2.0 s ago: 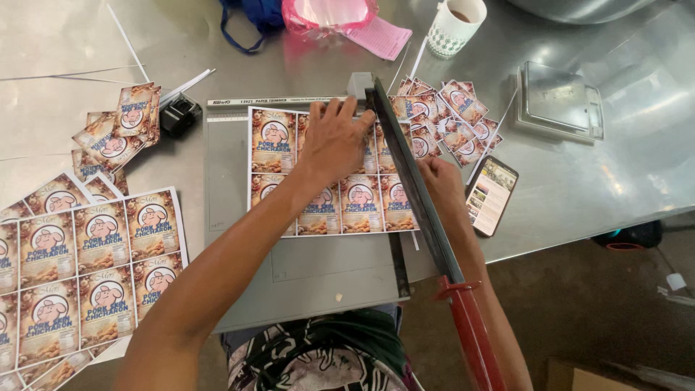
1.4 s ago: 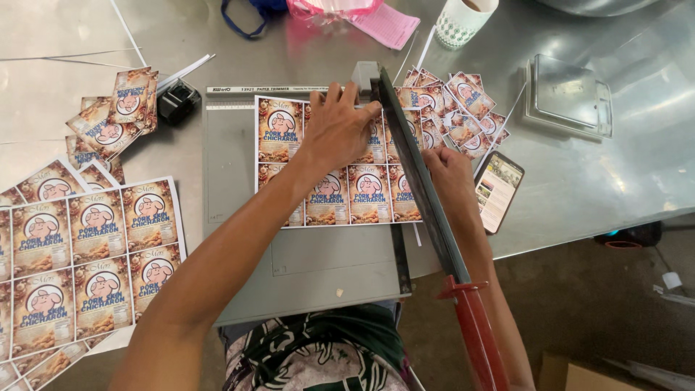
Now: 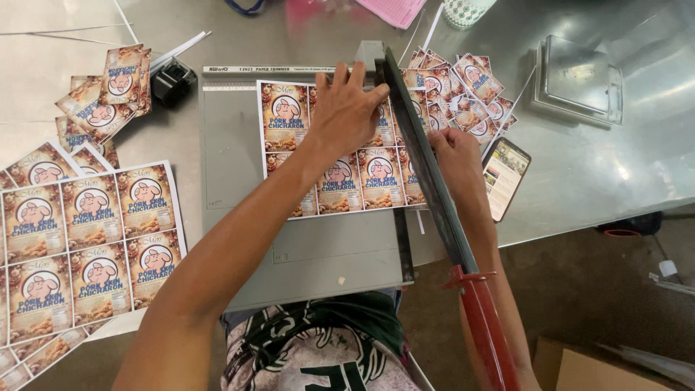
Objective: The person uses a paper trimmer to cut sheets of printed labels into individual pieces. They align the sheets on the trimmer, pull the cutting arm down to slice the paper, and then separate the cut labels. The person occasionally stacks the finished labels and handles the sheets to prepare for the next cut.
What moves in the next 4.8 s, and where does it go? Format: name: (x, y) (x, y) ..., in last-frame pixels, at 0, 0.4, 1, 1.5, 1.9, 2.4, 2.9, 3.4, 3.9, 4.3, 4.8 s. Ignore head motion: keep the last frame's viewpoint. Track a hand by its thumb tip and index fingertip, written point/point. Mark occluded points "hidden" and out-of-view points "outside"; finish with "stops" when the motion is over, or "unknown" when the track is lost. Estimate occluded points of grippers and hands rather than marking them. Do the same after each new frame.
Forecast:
paper trimmer cutting arm with red handle: (448, 228) (448, 228) (448, 228) (448, 228) (448, 228) (434, 229) (406, 216) (451, 221) stops
printed label sheet: (346, 146) (345, 146) (345, 145) (346, 148) (347, 144) (345, 148) (339, 142) (331, 147) (333, 167) (338, 168) (374, 156)
left hand: (371, 110)/(384, 91) (373, 110)/(386, 90) (373, 110)/(384, 92) (376, 109)/(383, 95) (374, 110)/(382, 93) (372, 108)/(380, 95) (373, 108)/(377, 95) (374, 110)/(379, 95) (376, 132)/(385, 107) (372, 135)/(375, 119) (366, 159)/(357, 116)
right hand: (434, 130)/(424, 147) (433, 132)/(425, 149) (434, 133)/(424, 151) (472, 148)/(468, 144) (502, 208)/(484, 193) (461, 321)/(468, 273) (429, 318)/(438, 282) (547, 253)/(516, 219) (397, 152)/(401, 167) (399, 154)/(403, 162) (432, 137)/(431, 141)

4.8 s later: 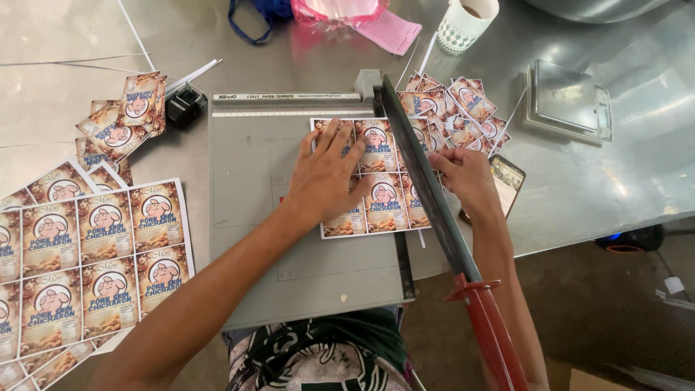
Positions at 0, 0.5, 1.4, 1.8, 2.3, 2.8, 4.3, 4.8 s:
printed label sheet: (377, 176) (376, 173) (376, 174) (376, 174) (376, 174) (372, 174) (360, 178) (376, 184)
left hand: (369, 179)/(360, 139) (374, 181)/(362, 135) (377, 187)/(361, 135) (376, 189)/(363, 136) (376, 189)/(361, 138) (376, 187)/(363, 137) (376, 193)/(362, 141) (392, 200)/(373, 143)
right hand: (432, 157)/(431, 161) (431, 153)/(429, 159) (434, 153)/(430, 161) (432, 153)/(430, 161) (436, 152)/(432, 159) (479, 340)/(457, 297) (554, 299)/(538, 258) (421, 178)/(416, 177)

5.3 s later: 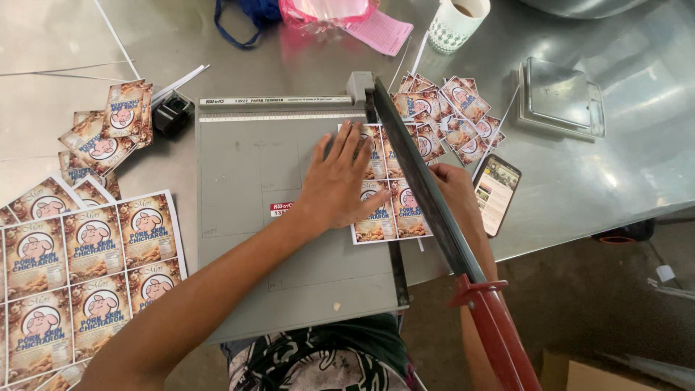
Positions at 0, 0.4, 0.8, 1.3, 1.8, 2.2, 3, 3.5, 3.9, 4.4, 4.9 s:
paper trimmer cutting arm with red handle: (454, 239) (454, 239) (454, 239) (454, 239) (454, 239) (454, 239) (436, 252) (409, 242) (408, 241) (454, 242) (454, 242)
printed label sheet: (387, 182) (385, 180) (386, 178) (387, 177) (388, 177) (389, 178) (389, 175) (384, 180) (375, 184) (371, 182) (368, 188)
left hand: (389, 193)/(364, 138) (386, 190)/(365, 136) (387, 190)/(366, 135) (387, 190)/(364, 135) (388, 190)/(365, 135) (388, 191)/(365, 136) (377, 177)/(369, 134) (375, 182)/(368, 136) (379, 181)/(369, 136) (381, 185)/(367, 140) (381, 190)/(363, 144)
right hand: (422, 170)/(416, 181) (421, 166)/(416, 179) (420, 164)/(414, 176) (417, 162)/(412, 175) (419, 164)/(413, 176) (420, 164)/(416, 180) (490, 375)/(467, 328) (435, 370)/(419, 365) (430, 363)/(417, 362) (475, 252)/(465, 244) (395, 219)/(397, 222)

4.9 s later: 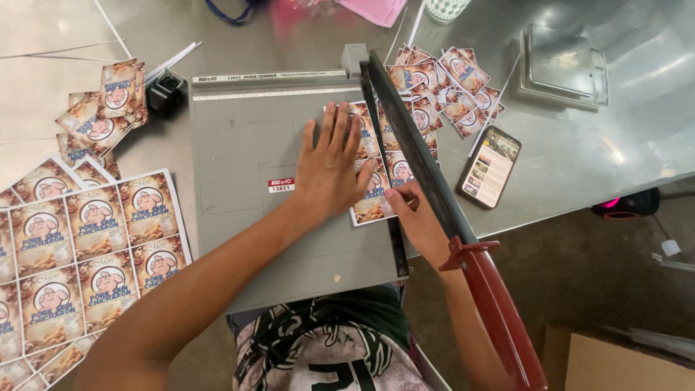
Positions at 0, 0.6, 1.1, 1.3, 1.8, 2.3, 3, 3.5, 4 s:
printed label sheet: (361, 163) (363, 169) (374, 203) (364, 213) (353, 196) (364, 187) (367, 151) stops
left hand: (373, 163)/(353, 117) (377, 170)/(356, 123) (380, 186)/(383, 152) (377, 211)/(395, 190) (360, 181)/(366, 173) (347, 177)/(360, 164) (350, 141)/(353, 128) (346, 139)/(353, 124) (351, 151)/(357, 122)
right hand: (389, 194)/(391, 197) (393, 199)/(396, 201) (412, 209)/(417, 205) (415, 205)/(416, 199) (403, 171)/(404, 165) (390, 131)/(392, 127) (440, 237)/(434, 218) (396, 195)/(395, 197) (391, 195)/(394, 198)

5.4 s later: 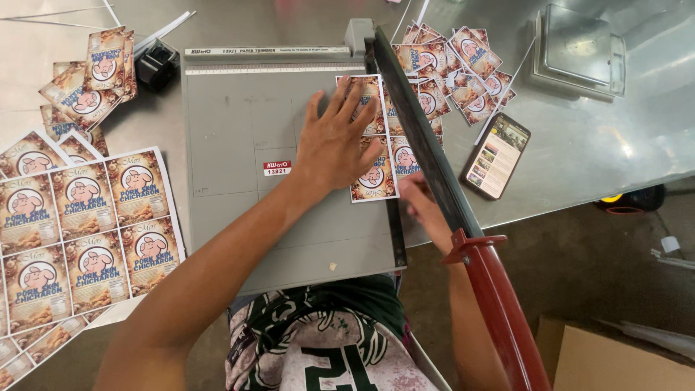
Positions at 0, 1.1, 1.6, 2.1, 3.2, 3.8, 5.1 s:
paper trimmer cutting arm with red handle: (451, 199) (417, 212) (402, 203) (400, 200) (400, 200) (448, 217) (430, 208)
printed label sheet: (366, 138) (367, 138) (368, 146) (348, 162) (324, 196) (326, 192) (380, 114)
left hand: (378, 145)/(373, 101) (380, 145)/(374, 102) (380, 148)/(372, 101) (362, 167)/(355, 120) (316, 206)/(293, 165) (320, 206)/(294, 159) (371, 128)/(355, 105)
right hand: (405, 186)/(409, 180) (432, 329)/(433, 325) (411, 318)/(408, 313) (420, 256)/(425, 242) (412, 256)/(433, 223) (547, 341)/(511, 253) (476, 324)/(470, 270)

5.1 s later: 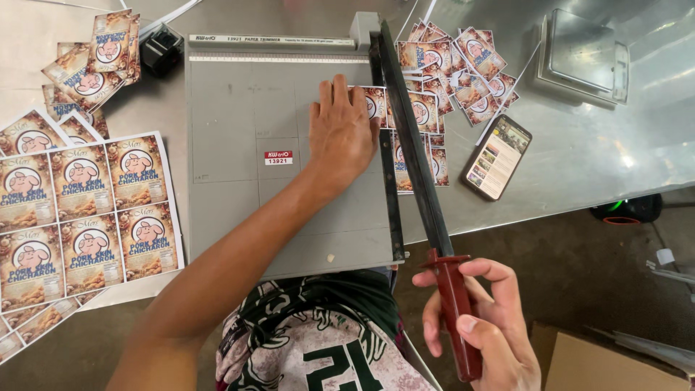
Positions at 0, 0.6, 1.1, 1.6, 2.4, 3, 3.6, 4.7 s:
paper trimmer cutting arm with red handle: (428, 204) (419, 202) (419, 202) (400, 194) stops
printed label sheet: (382, 110) (381, 108) (380, 109) (361, 108) (377, 123) (426, 62) (434, 56) (430, 44)
single cut label: hidden hidden hidden (421, 117) (421, 117) (438, 140) (440, 141) (443, 150)
printed label sheet: (59, 223) (59, 223) (59, 223) (59, 223) (59, 223) (59, 223) (59, 223) (208, 174)
left hand: (372, 123)/(358, 100) (371, 124)/(358, 101) (372, 122)/(357, 100) (375, 123)/(357, 99) (387, 130)/(369, 95) (396, 88)/(399, 84) (414, 86)/(416, 83) (223, 80)/(219, 71)
right hand: (468, 320)/(464, 267) (452, 319)/(453, 278) (446, 309)/(451, 283) (415, 293)/(418, 288) (438, 163)/(441, 154) (442, 144)/(450, 127) (433, 150)/(438, 136) (463, 175)/(467, 155)

